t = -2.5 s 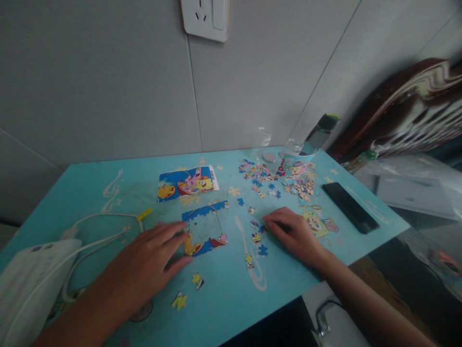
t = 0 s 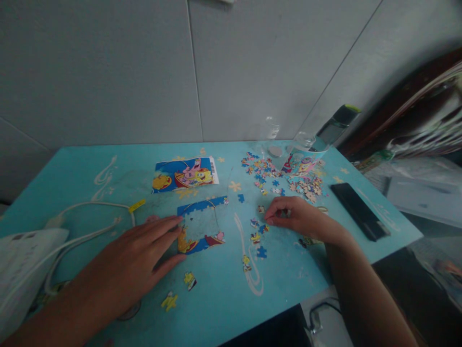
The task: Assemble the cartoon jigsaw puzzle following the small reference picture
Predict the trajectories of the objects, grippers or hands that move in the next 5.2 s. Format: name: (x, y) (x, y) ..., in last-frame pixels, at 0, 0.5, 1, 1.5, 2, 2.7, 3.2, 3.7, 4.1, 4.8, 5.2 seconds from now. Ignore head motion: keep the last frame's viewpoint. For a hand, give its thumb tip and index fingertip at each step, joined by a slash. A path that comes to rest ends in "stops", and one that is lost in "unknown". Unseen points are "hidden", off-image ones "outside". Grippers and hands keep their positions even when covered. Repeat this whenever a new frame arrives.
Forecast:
blue and yellow puzzle piece: (264, 228) (262, 229) (262, 208) (260, 211) stops
left hand: (185, 259)/(182, 230) (186, 258)/(183, 229) (186, 257)/(183, 229) (184, 254)/(185, 231) (185, 257)/(185, 231) (176, 236)/(185, 232) (178, 235)/(185, 231) stops
right hand: (268, 221)/(267, 223) (267, 231)/(266, 229) (268, 208)/(258, 206) (263, 209)/(257, 207) stops

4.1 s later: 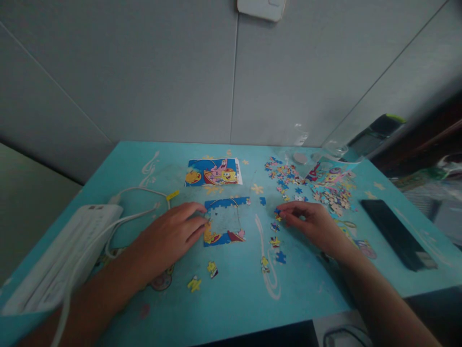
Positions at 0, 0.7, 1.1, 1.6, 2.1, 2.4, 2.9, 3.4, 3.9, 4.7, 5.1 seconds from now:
blue and yellow puzzle piece: (278, 216) (277, 217) (277, 216) (276, 215) (275, 214) (275, 214) (275, 215) (275, 215) (275, 215) (291, 197) (269, 219)
right hand: (282, 215)/(277, 213) (281, 215)/(277, 214) (281, 215)/(276, 213) (281, 215)/(276, 213) (281, 215)/(275, 212) (281, 215)/(274, 211) (282, 215)/(275, 212) (280, 216)/(275, 213) (280, 215)/(275, 213) (295, 200)/(292, 196) (275, 222)/(269, 217)

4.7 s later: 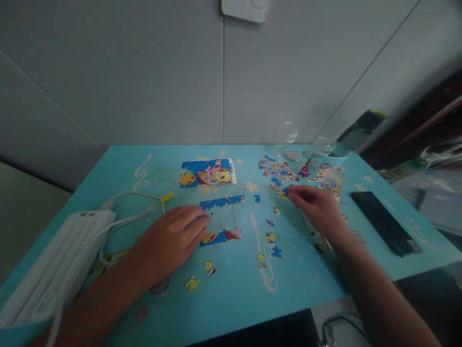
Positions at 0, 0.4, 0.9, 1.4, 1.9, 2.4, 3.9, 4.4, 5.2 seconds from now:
blue and yellow puzzle piece: (284, 193) (264, 216) (257, 221) stops
blue puzzle piece: (276, 252) (276, 252) (277, 252) (276, 211) (278, 205) (277, 205) (275, 204) (273, 204) (265, 210)
right hand: (288, 196)/(285, 192) (269, 218)/(264, 214) (283, 261)/(273, 252) (277, 215)/(270, 209) (280, 200)/(273, 199) (279, 205)/(275, 205) (277, 204)/(272, 202) (276, 205)/(272, 203) (270, 206)/(261, 210)

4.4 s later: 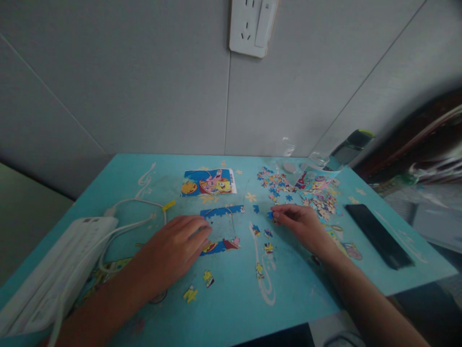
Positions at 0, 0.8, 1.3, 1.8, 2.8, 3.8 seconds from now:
blue puzzle piece: (271, 215) (264, 220) (266, 211) (264, 210) (258, 215) (255, 215)
right hand: (274, 215)/(270, 214) (268, 217)/(259, 220) (270, 211)/(259, 208) (267, 211)/(267, 210) (260, 213)/(258, 213) (258, 221)/(256, 216)

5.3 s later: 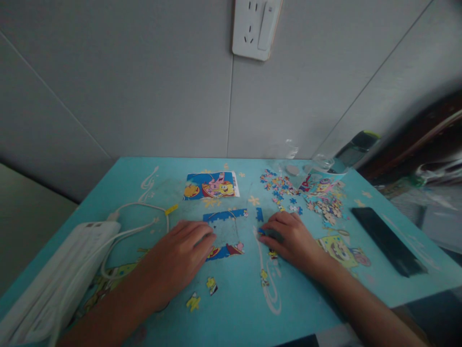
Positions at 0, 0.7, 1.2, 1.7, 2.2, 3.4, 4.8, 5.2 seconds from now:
blue and yellow puzzle piece: (261, 232) (260, 226) (260, 226) (259, 223) (259, 223) (264, 228) stops
left hand: (210, 248)/(218, 241) (210, 248)/(218, 242) (213, 249)/(219, 242) (211, 250)/(218, 243) (210, 249)/(217, 241) (204, 240)/(210, 228) (202, 242)/(208, 230) (204, 244)/(211, 233)
right hand: (262, 238)/(261, 231) (261, 230)/(265, 227) (258, 228)/(262, 225) (259, 229)/(257, 223) (261, 230)/(256, 222) (270, 223)/(264, 215) (279, 266)/(276, 252) (277, 262)/(275, 254)

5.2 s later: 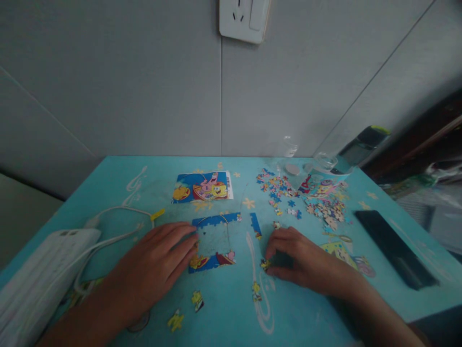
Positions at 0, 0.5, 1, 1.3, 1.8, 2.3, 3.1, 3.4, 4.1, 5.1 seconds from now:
yellow patterned puzzle piece: (265, 264) (263, 258) (262, 255) (262, 253) (261, 252) (257, 253) (254, 257) stops
left hand: (191, 253)/(201, 239) (190, 252)/(201, 241) (192, 255)/(202, 243) (191, 255)/(201, 242) (193, 256)/(202, 244) (204, 268)/(216, 259) (202, 293)/(223, 285) (187, 265)/(209, 256) (190, 270)/(212, 261) (188, 271)/(208, 264)
right hand: (272, 273)/(269, 264) (268, 266)/(266, 262) (274, 247)/(273, 245) (266, 261)/(264, 250) (266, 258)/(262, 253) (263, 258)/(258, 252) (261, 265)/(256, 258) (260, 263)/(254, 257) (286, 223)/(282, 221) (298, 214)/(293, 213)

